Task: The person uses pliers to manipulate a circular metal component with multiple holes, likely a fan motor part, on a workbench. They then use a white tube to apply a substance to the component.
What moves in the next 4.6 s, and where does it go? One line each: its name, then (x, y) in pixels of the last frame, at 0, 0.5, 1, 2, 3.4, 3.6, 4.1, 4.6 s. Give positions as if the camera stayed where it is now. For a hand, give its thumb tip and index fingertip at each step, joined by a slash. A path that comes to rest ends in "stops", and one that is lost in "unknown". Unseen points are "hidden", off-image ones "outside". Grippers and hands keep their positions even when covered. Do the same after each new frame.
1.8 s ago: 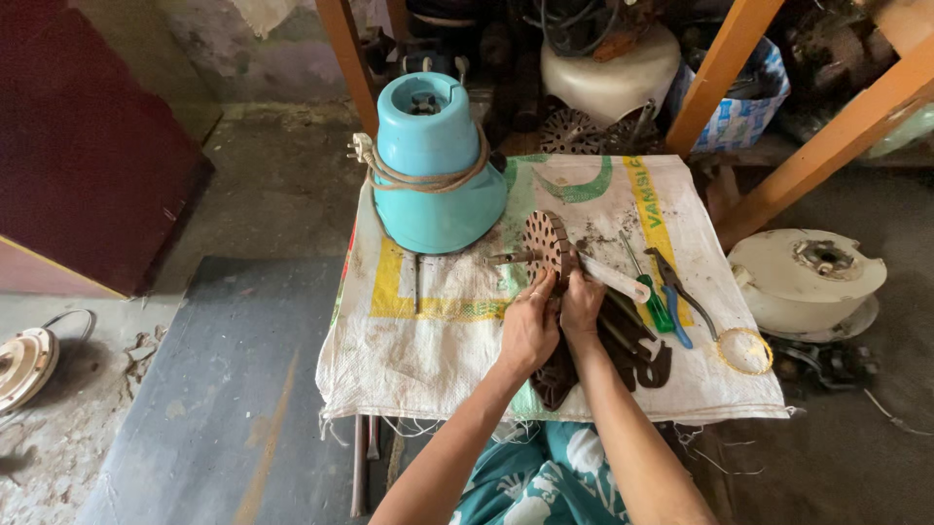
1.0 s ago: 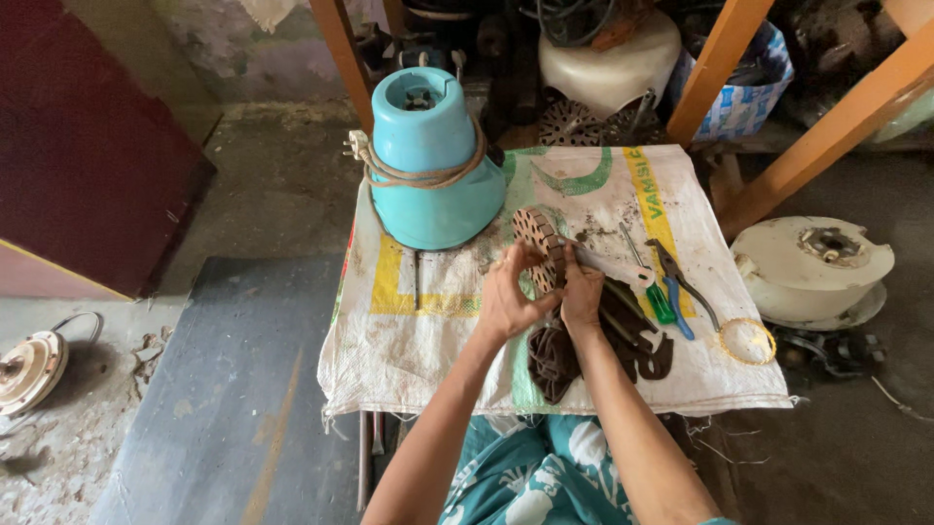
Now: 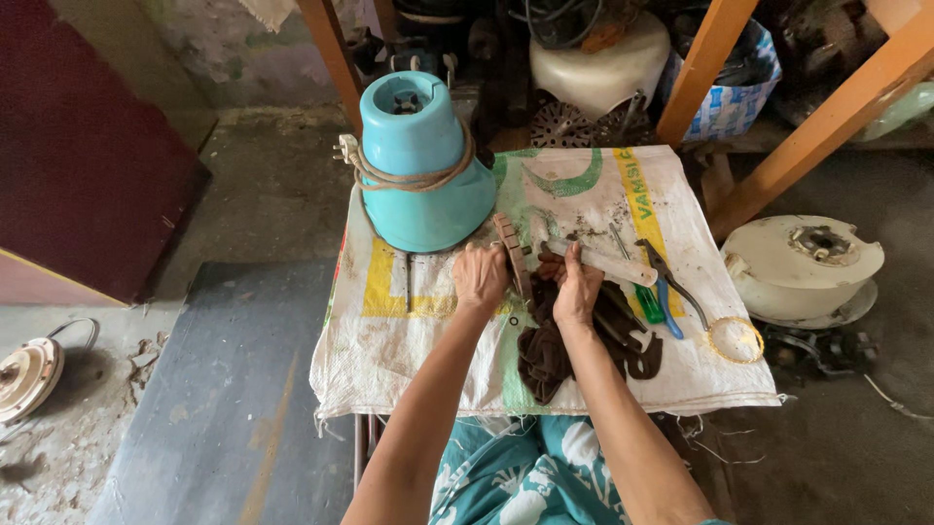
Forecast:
flat metal blade: (601, 261) (586, 257) (566, 259) (576, 238) stops
large pliers with olive handles: (616, 314) (616, 314) (616, 314) (567, 273) (502, 307) (496, 309) (506, 300) (582, 282)
left hand: (497, 255)/(494, 267) (495, 268)/(494, 252) (490, 273)/(484, 256) (505, 268)/(502, 257) (519, 287)/(512, 267) (519, 284)/(512, 261) (517, 276)/(509, 255) (509, 270)/(505, 255)
right hand: (574, 247)/(559, 257) (547, 248)/(552, 285) (538, 253)/(540, 279) (569, 310)/(589, 270) (502, 338)/(506, 310) (483, 347)/(492, 328) (499, 336)/(508, 313) (577, 312)/(577, 265)

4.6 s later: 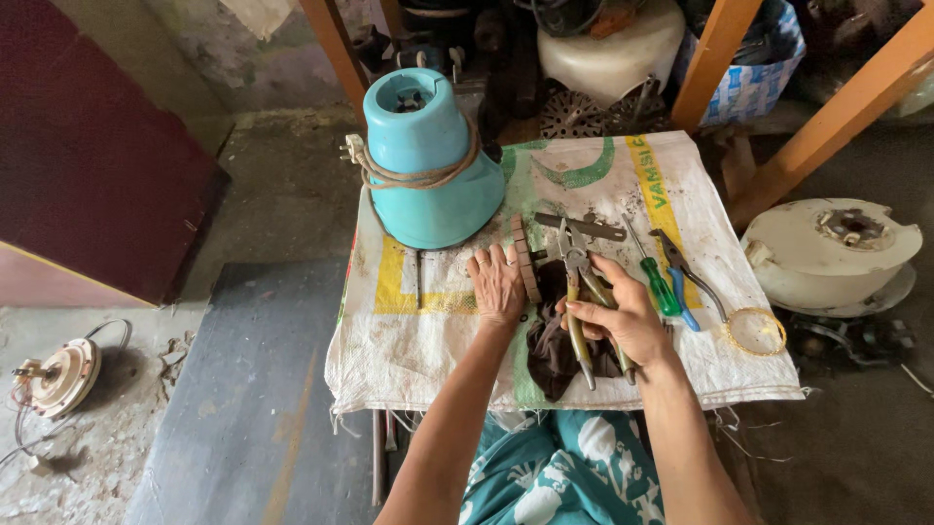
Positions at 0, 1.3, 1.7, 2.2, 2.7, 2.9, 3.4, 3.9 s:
large pliers with olive handles: (579, 274) (571, 283) (541, 304) (590, 258) (588, 259) (586, 262) (585, 259) (565, 265)
left hand: (510, 264)/(505, 248) (503, 268)/(501, 260) (507, 272)/(501, 260) (506, 276)/(498, 279) (508, 261)/(505, 259) (511, 252)/(505, 257) (504, 243)/(500, 255) (505, 252)/(499, 266)
right hand: (575, 305)/(575, 258) (552, 321)/(567, 270) (548, 332)/(548, 278) (589, 295)/(592, 237) (590, 302)/(595, 248) (588, 302)/(593, 245) (586, 307)/(580, 265) (560, 319)/(567, 257)

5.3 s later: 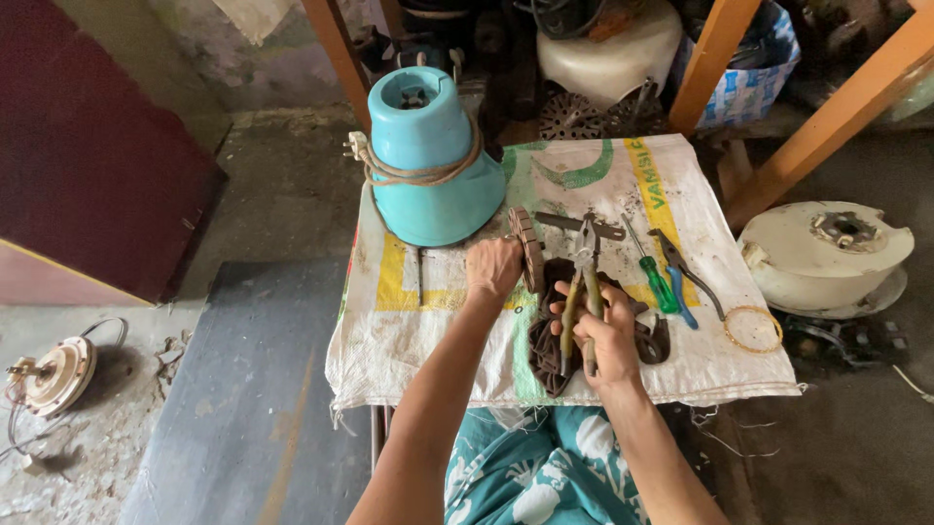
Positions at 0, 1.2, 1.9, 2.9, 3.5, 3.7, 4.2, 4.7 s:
large pliers with olive handles: (585, 267) (530, 295) (533, 293) (531, 299) stops
right hand: (578, 324)/(577, 279) (574, 352)/(512, 323) (577, 348)/(540, 332) (583, 356)/(522, 335) (583, 348)/(522, 328) (567, 348)/(521, 321) (563, 351)/(494, 333) (562, 358)/(494, 334)

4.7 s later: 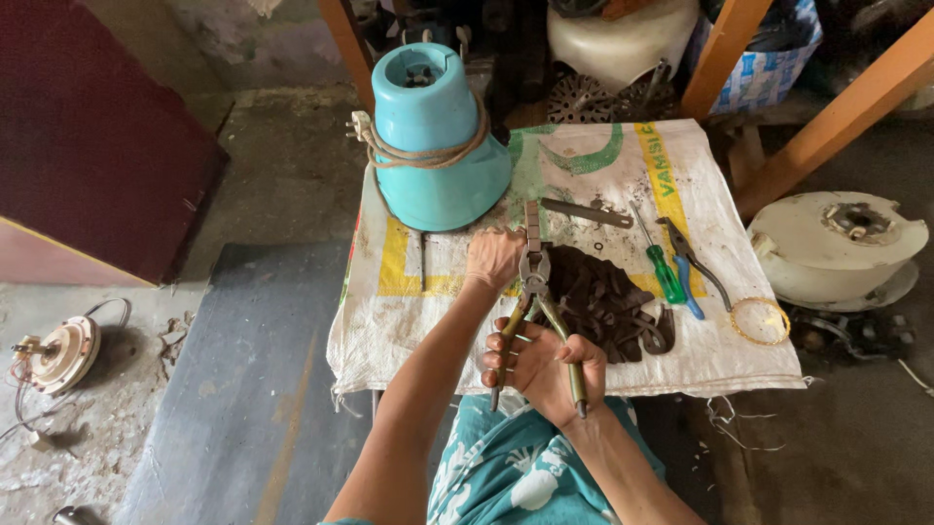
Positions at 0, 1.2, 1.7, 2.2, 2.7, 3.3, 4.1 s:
right hand: (568, 351)/(498, 325) (582, 338)/(518, 325) (573, 328)/(523, 314) (571, 328)/(521, 312) (566, 343)/(501, 322) (563, 339)/(491, 323) (558, 349)/(509, 328)

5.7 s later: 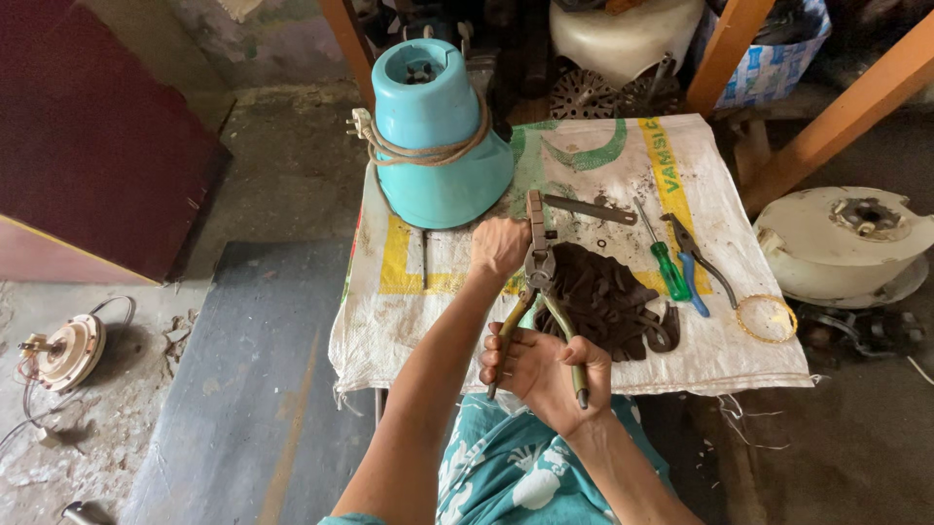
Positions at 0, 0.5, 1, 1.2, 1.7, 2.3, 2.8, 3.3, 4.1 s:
right hand: (570, 355)/(493, 331) (574, 361)/(502, 337) (585, 369)/(509, 342) (583, 381)/(504, 351) (568, 369)/(503, 345) (560, 374)/(508, 340) (574, 375)/(504, 327) (576, 359)/(506, 320) (579, 357)/(513, 334)

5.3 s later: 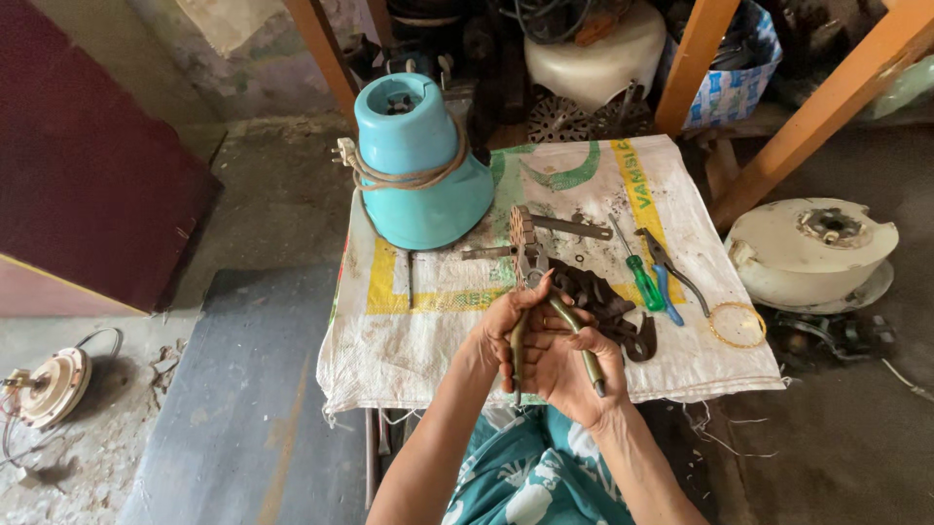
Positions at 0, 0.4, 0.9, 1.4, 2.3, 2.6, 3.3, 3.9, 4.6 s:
left hand: (543, 277)/(563, 300) (546, 283)/(566, 307) (540, 283)/(564, 305) (524, 313)/(561, 312) (534, 311)/(557, 315) (470, 276)/(465, 277) (483, 254)/(486, 257) (475, 249)/(486, 249) (477, 253)/(493, 244)
right hand: (570, 336)/(520, 324) (580, 342)/(520, 335) (574, 356)/(511, 358) (568, 363)/(501, 364) (569, 363)/(503, 358) (568, 371)/(499, 355) (571, 395)/(514, 353) (579, 366)/(510, 343) (572, 354)/(509, 335)

